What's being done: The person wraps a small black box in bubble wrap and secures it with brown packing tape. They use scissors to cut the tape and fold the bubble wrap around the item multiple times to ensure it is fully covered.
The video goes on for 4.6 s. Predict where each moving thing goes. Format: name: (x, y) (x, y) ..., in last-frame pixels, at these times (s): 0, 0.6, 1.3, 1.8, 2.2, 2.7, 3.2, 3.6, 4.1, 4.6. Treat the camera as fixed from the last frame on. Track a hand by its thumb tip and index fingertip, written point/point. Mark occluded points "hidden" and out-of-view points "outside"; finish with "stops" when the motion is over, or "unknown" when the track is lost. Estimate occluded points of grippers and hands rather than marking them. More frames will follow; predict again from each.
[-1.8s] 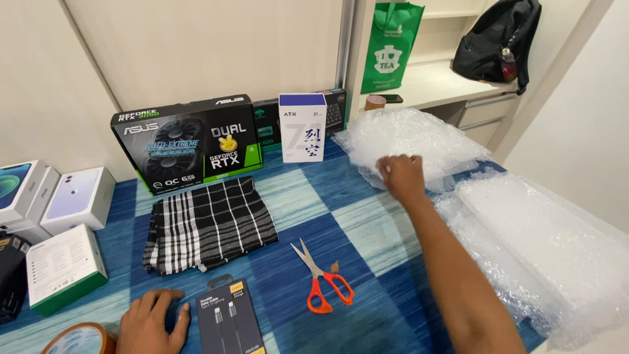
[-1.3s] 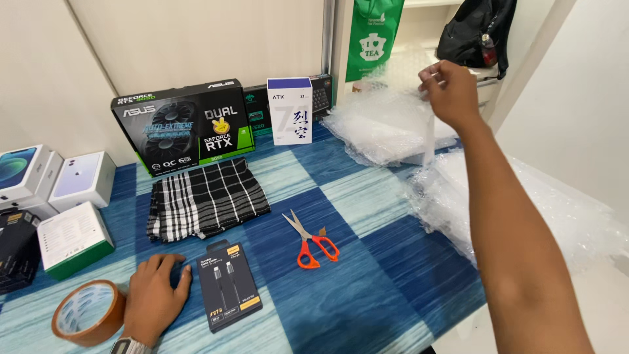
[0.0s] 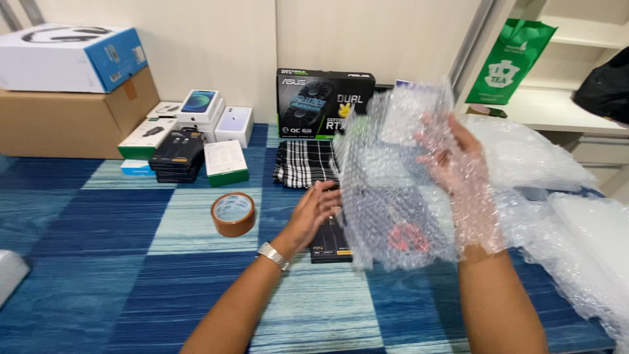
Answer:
bubble wrap sheet: (413, 179) (348, 196) (337, 201) (318, 224) (314, 230) (319, 243) (332, 254) (327, 253) (324, 268) (341, 281)
small black cable box: (336, 226) (336, 226) (336, 226) (335, 230) (374, 214) (382, 218) (397, 197) (335, 260) (355, 223) (370, 219)
left hand: (321, 183)/(331, 181) (310, 181)/(304, 180) (289, 186)/(280, 197) (282, 197)/(281, 191) (284, 204)/(273, 186) (305, 247)/(309, 230) (310, 239)/(310, 227) (298, 231)/(297, 224) (301, 249)/(295, 237) (332, 286)/(329, 251)
right hand: (451, 105)/(426, 122) (415, 159)/(398, 164) (378, 191)/(386, 178) (344, 223)/(351, 205) (356, 221)/(368, 207) (368, 230)/(389, 212) (393, 219)/(412, 191) (358, 289)/(335, 244) (368, 258)/(357, 209) (380, 246)/(374, 200)

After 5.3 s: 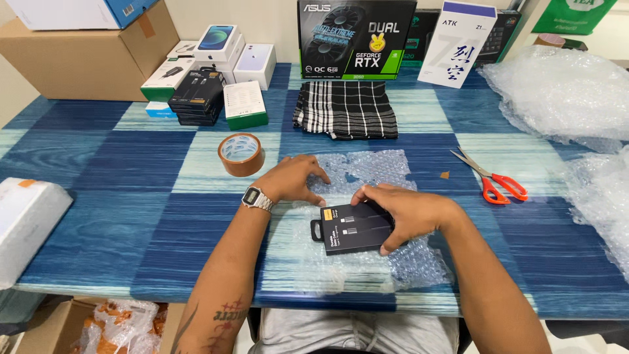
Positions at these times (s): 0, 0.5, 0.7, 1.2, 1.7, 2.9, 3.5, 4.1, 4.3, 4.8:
bubble wrap sheet: (356, 222) (353, 218) (353, 220) (353, 220) (356, 219) (355, 199) (365, 216) stops
brown packing tape roll: (241, 153) (241, 153) (241, 153) (241, 153) (241, 153) (241, 153) (241, 153) (257, 144) (317, 136) (355, 159)
left hand: (324, 206)/(326, 185) (320, 203)/(324, 184) (321, 202)/(325, 183) (325, 198)/(327, 182) (328, 297)/(331, 267) (318, 235)/(324, 238) (317, 197)/(323, 195) (275, 164)/(249, 127) (324, 160)/(311, 110) (361, 185)/(361, 133)
right hand: (384, 261)/(359, 202) (385, 259)/(360, 205) (384, 262)/(359, 206) (366, 252)/(361, 202) (400, 298)/(394, 275) (392, 234)/(394, 230) (400, 201)/(402, 198) (382, 166)/(384, 163) (375, 155)/(375, 144) (367, 166)/(369, 137)

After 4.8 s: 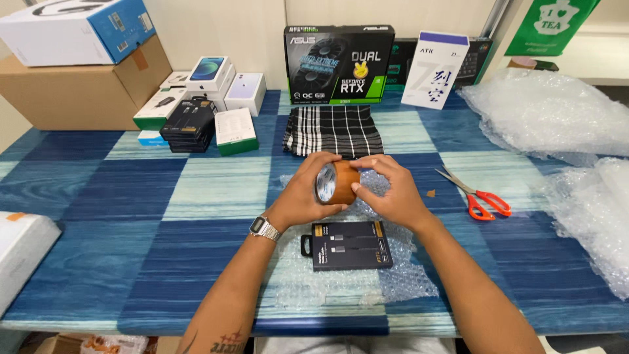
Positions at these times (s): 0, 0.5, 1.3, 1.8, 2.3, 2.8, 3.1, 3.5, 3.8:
brown packing tape roll: (337, 183) (340, 189) (336, 186) (335, 187) (337, 188) (343, 201) (344, 202) (343, 210) (345, 213)
left hand: (345, 208)/(343, 158) (348, 211)/(351, 166) (345, 207)/(346, 163) (345, 208)/(344, 161) (347, 209)/(342, 163) (350, 222)/(355, 172) (351, 221)/(356, 168) (353, 227)/(357, 161) (356, 223)/(371, 183)
right hand: (351, 188)/(351, 161) (355, 179)/(359, 183) (354, 183)/(361, 185) (356, 183)/(361, 184) (358, 185)/(364, 186) (366, 177)/(365, 175) (367, 177)/(365, 173) (367, 178)/(366, 173) (369, 184)/(374, 143)

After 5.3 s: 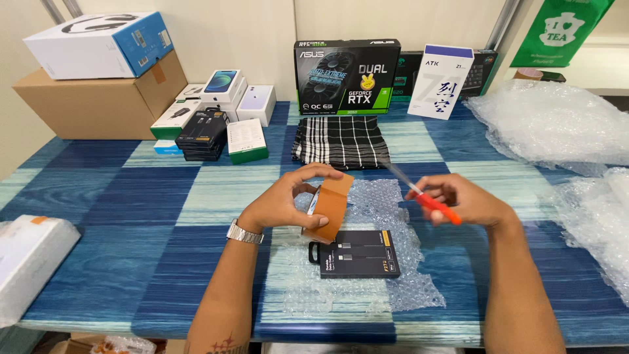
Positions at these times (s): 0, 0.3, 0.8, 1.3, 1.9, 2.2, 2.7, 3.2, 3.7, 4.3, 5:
brown packing tape roll: (323, 213) (327, 215) (332, 222) (332, 223) (325, 219) (289, 191) (246, 193) stops
orange-handled scissors: (423, 197) (394, 217) (389, 216) (387, 216) (390, 209) (412, 188) (436, 194) (437, 200) stops
small piece of brown tape: hidden hidden hidden hidden (350, 181) (296, 157) (258, 161) (333, 161) (362, 184) (384, 168) (363, 240)
left hand: (330, 219)/(343, 180) (331, 225)/(343, 178) (334, 233)/(349, 186) (333, 234)/(349, 186) (329, 230)/(344, 177) (301, 207)/(304, 158) (263, 195)/(259, 161) (332, 192)/(335, 169) (360, 211)/(350, 201) (360, 314)/(353, 295) (341, 301)/(336, 292)
right hand: (421, 222)/(407, 202) (399, 244)/(386, 222) (398, 247)/(383, 220) (400, 247)/(386, 221) (397, 238)/(386, 215) (419, 210)/(415, 192) (438, 209)/(447, 196) (436, 216)/(447, 206) (373, 187)/(372, 163) (388, 178)/(391, 164) (381, 302)/(379, 271)

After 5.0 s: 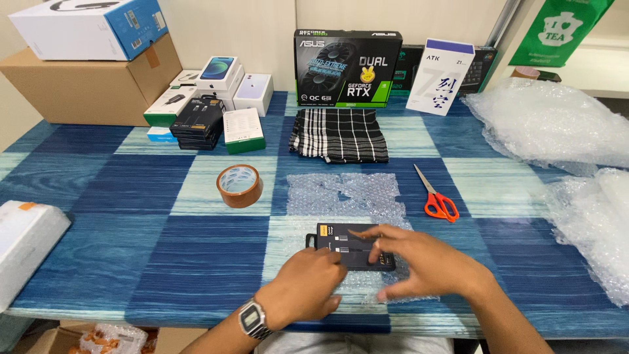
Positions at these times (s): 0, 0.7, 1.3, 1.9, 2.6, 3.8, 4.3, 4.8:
bubble wrap sheet: (350, 237) (347, 219) (345, 206) stops
small black cable box: (354, 247) (353, 243) (349, 220) (351, 220) (348, 220) (346, 221) (349, 220) (351, 219)
small piece of brown tape: (360, 235) (369, 229) (363, 204) (367, 205) (353, 223) stops
left hand: (336, 295)/(331, 286) (323, 254)/(320, 248) (323, 217)/(331, 206) (333, 232)/(331, 213) (332, 233)/(328, 224) (333, 232)/(331, 219) (354, 224)/(345, 217) (350, 216)/(349, 215)
right hand: (376, 297)/(374, 266) (380, 246)/(385, 249) (371, 217)/(374, 212) (373, 212)/(375, 207) (352, 223)/(335, 200) (350, 230)/(348, 195) (362, 221)/(358, 205) (362, 217)/(366, 216)

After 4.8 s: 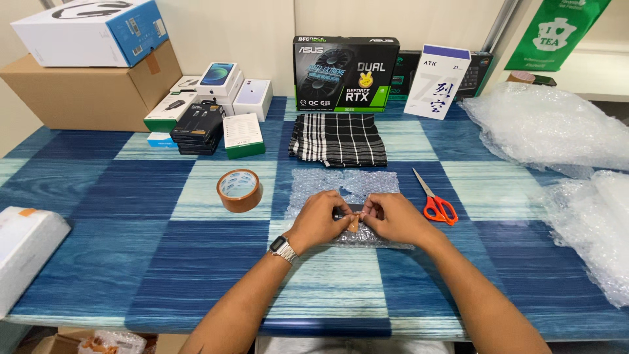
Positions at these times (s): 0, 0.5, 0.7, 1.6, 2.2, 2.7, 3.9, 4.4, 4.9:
small black cable box: (352, 223) (351, 223) (352, 223) (355, 223) (353, 217) (350, 205) stops
small piece of brown tape: (354, 223) (351, 223) (351, 223) (352, 220) hidden hidden hidden (350, 204) (349, 203)
left hand: (351, 220)/(349, 219) (347, 221)/(344, 219) (347, 221)/(343, 219) (341, 251)/(344, 222) (342, 239)/(346, 211) (338, 228)/(336, 186) (343, 215)/(328, 193) (331, 226)/(332, 214) (338, 226)/(335, 223)
right hand: (362, 221)/(367, 220) (362, 219)/(364, 217) (357, 217)/(360, 214) (374, 203)/(376, 195) (360, 232)/(362, 213) (353, 199)/(359, 186) (359, 215)/(362, 198) (367, 232)/(368, 211) (367, 227)/(369, 223)

